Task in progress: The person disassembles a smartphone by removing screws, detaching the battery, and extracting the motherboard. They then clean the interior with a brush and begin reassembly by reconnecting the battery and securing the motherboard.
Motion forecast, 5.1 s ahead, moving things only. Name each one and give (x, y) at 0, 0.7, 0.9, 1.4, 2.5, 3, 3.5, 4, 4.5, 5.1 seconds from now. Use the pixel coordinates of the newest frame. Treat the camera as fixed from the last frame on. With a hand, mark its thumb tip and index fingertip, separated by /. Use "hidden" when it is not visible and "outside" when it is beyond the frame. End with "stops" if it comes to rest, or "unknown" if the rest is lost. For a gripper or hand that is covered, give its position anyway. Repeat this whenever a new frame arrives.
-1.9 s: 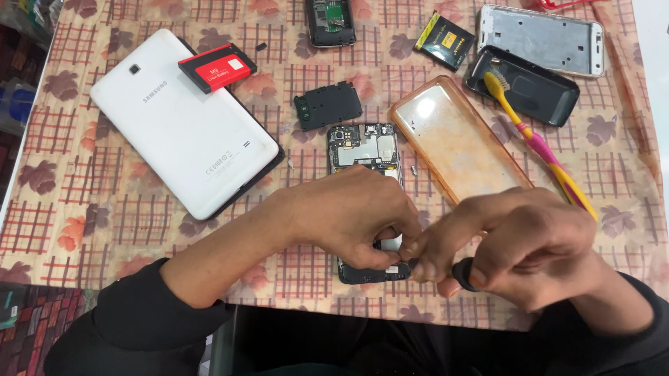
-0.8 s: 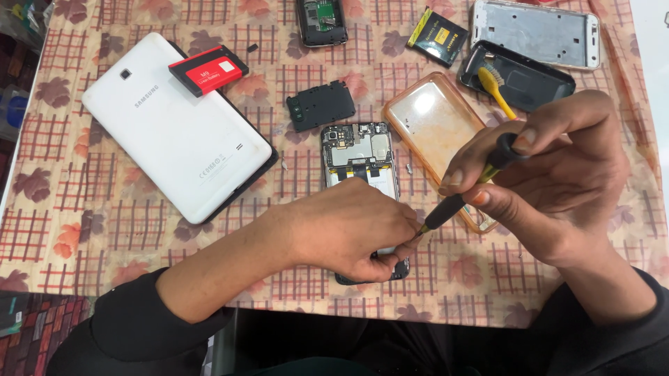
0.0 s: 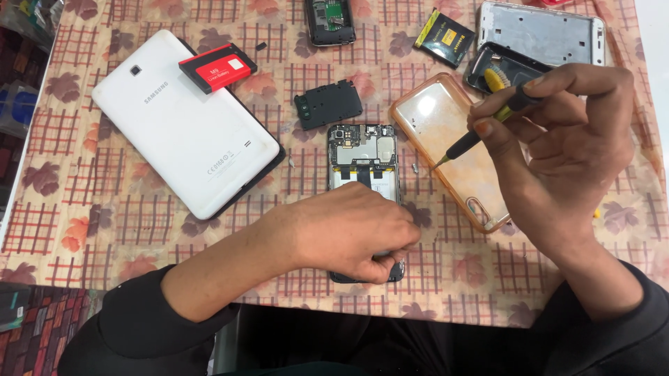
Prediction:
black and green screwdriver: (489, 125) (478, 127) (474, 142) (462, 226) (485, 195) (388, 290) (411, 267) (373, 296) (379, 307) (371, 298)
opened smartphone body: (365, 203) (359, 205) (359, 206) (358, 205) (359, 210) (353, 210) (362, 211) stops
orange translucent phone case: (458, 153) (458, 153) (449, 157) (438, 186) stops
phone motherboard: (362, 147) (359, 150) (359, 149) (376, 159) stops
white battery with yellow edges: (377, 185) (374, 190) (374, 189) (352, 228) stops
left hand: (378, 265)/(377, 250) (370, 277)/(367, 255) (371, 275)/(365, 257) (368, 282)/(376, 264) (405, 167)/(410, 158) (371, 127)/(367, 118) (375, 127)/(375, 116) (377, 132)/(378, 119) (375, 131)/(375, 119) (373, 130)/(371, 120)
right hand: (487, 110)/(535, 88) (476, 120)/(522, 102) (470, 137)/(512, 113) (487, 229)/(519, 185) (502, 197)/(545, 146) (399, 312)/(392, 281) (451, 261)/(409, 263) (379, 323)/(373, 298) (395, 323)/(405, 301) (372, 325)/(372, 291)

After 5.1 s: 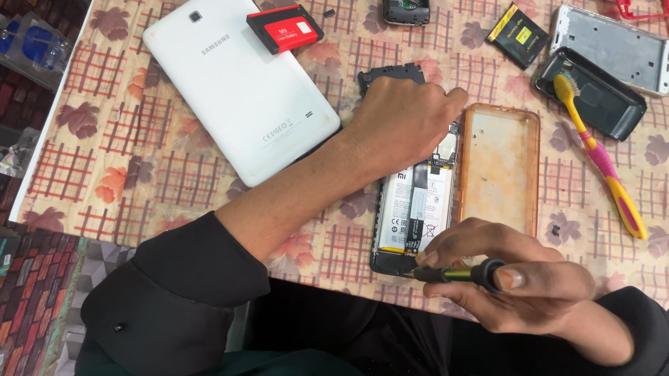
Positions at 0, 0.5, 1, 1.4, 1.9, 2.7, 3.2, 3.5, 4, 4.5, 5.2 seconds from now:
black and green screwdriver: (455, 275) (462, 273) (458, 272) (465, 273) (580, 184) (577, 101) (631, 113) (486, 218) (439, 227) (437, 236) (432, 251)
left hand: (440, 117)/(439, 106) (440, 116)/(439, 105) (438, 113)/(439, 105) (439, 112)/(440, 102) (463, 152)/(464, 146) (472, 170)/(461, 157) (475, 171)/(461, 157) (463, 168)/(491, 146) (469, 166)/(466, 156) (470, 169)/(466, 158) (462, 162)/(454, 156)
right hand: (442, 302)/(475, 266) (460, 298)/(494, 266) (484, 279)/(468, 266) (469, 296)/(488, 269) (530, 206)/(622, 159) (548, 123)/(651, 68) (563, 142)/outside (454, 228)/(558, 187) (419, 242)/(481, 203) (425, 251)/(477, 208) (405, 275)/(460, 238)

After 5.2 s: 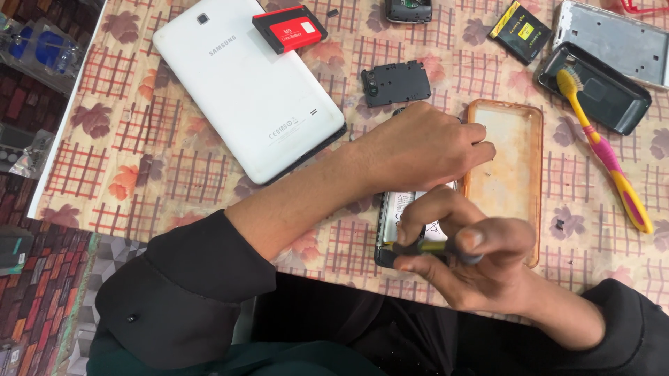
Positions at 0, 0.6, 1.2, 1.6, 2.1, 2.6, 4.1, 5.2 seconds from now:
black and green screwdriver: (429, 248) (460, 229) (569, 137) (554, 145) (556, 142) (545, 112) (560, 113) (585, 111)
opened smartphone body: (413, 196) (421, 194) (425, 188) (429, 188) (432, 186) (442, 192) stops
small black speaker cover: (403, 260) (403, 260) (403, 260) (413, 252) (420, 246) (526, 124) (516, 108) (517, 89)
left hand: (461, 162)/(454, 156) (418, 177)/(416, 177) (372, 237)/(373, 233) (375, 249)/(374, 229) (379, 222)/(387, 213) (502, 92)/(518, 84) (524, 118)/(512, 111) (522, 128)/(518, 110)
right hand: (404, 273)/(454, 234) (453, 243)/(513, 207) (530, 152)/(657, 96) (515, 159)/(616, 106) (516, 158)/(630, 99) (556, 124)/(523, 117) (559, 124)/(637, 22) (585, 116)/(665, 24)

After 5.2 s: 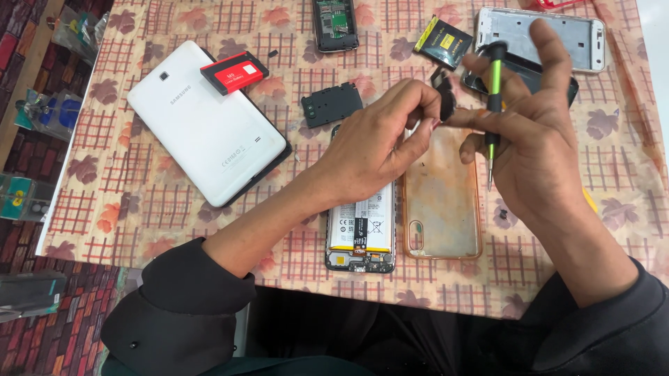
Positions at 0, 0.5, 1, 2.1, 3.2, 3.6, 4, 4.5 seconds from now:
black and green screwdriver: (493, 107) (518, 102) (498, 69) (387, 194) (413, 153) (404, 163) (400, 178) (403, 172)
opened smartphone body: (362, 204) (362, 204) (362, 204) (355, 203) (355, 206) (362, 230) stops
white battery with yellow edges: (362, 218) (362, 218) (362, 218) (362, 218) (362, 218) (367, 242) stops
left hand: (434, 132)/(427, 115) (432, 138)/(428, 117) (423, 135)/(423, 127) (356, 153)/(363, 134) (358, 150)/(371, 133) (360, 170)/(381, 149) (361, 170)/(378, 155) (364, 175)/(379, 156)
right hand: (488, 112)/(545, 16) (509, 117)/(560, 23) (503, 88)/(475, 76) (391, 222)/(350, 204) (388, 186)/(386, 164) (388, 203)/(382, 184) (391, 206)/(387, 194) (394, 207)/(392, 191)

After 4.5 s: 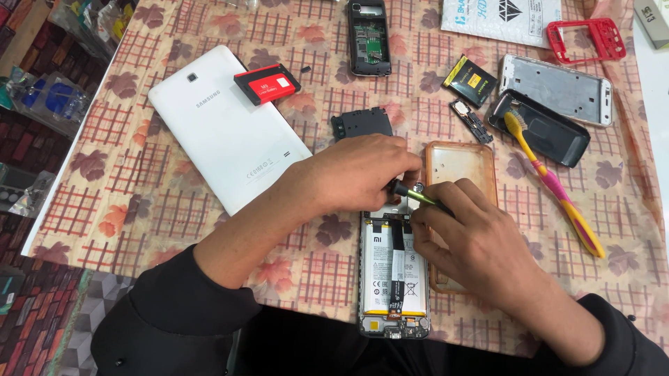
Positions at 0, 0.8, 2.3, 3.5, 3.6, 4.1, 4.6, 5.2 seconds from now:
black and green screwdriver: (433, 203) (437, 194) (451, 164) (467, 162) (461, 175) (460, 183) (454, 185) (506, 138)
orange translucent phone case: (461, 215) (461, 215) (461, 215) (461, 215) (461, 215) (461, 215) (474, 215) (482, 215)
phone motherboard: (398, 205) (397, 199) (397, 200) (405, 126) (401, 117) (391, 114) stops
white battery with yellow edges: (395, 268) (395, 268) (395, 268) (395, 268) (395, 268) (395, 268) (395, 267) (411, 176)
left hand: (388, 200)/(405, 184) (375, 214)/(390, 175) (405, 181)/(401, 173) (389, 103)/(391, 98) (383, 96)/(386, 92) (388, 204)/(392, 191) (374, 242)/(385, 203) (405, 162)/(412, 145)
right hand: (420, 236)/(421, 220) (438, 226)/(411, 205) (458, 193)/(430, 171) (453, 189)/(437, 171) (430, 211)/(423, 183) (427, 238)/(414, 190) (433, 226)/(420, 213) (497, 166)/(481, 143)

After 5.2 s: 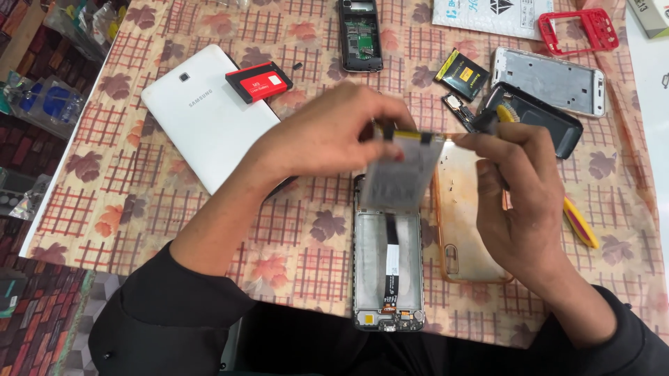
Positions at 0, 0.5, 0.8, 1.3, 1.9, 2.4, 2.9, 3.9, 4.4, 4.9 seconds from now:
black and green screwdriver: (489, 131) (463, 171) (479, 173) (533, 150) (521, 158) stops
opened smartphone body: (388, 253) (388, 253) (388, 253) (388, 253) (388, 248) (386, 230) stops
white battery with yellow edges: (401, 171) (342, 74) (332, 77) (345, 93) (328, 83) stops
yellow and pink toothbrush: (573, 214) (573, 214) (573, 214) (573, 214) (578, 122) (488, 192) (460, 191) (470, 183) (480, 181) (465, 192)
left hand: (396, 158)/(403, 141) (332, 29)/(330, 27) (303, 42)/(300, 38) (348, 91)/(351, 71) (376, 182)/(377, 166) (365, 198)/(381, 150) (365, 199)/(381, 151) (364, 201)/(376, 151) stops
right hand: (487, 160)/(470, 137) (460, 173)/(450, 142) (461, 168)/(458, 141) (517, 157)/(525, 117) (561, 122)/(558, 111) (471, 197)/(458, 179) (451, 199)/(430, 176) (453, 194)/(429, 169) (458, 184)/(438, 167) (446, 199)/(425, 175)

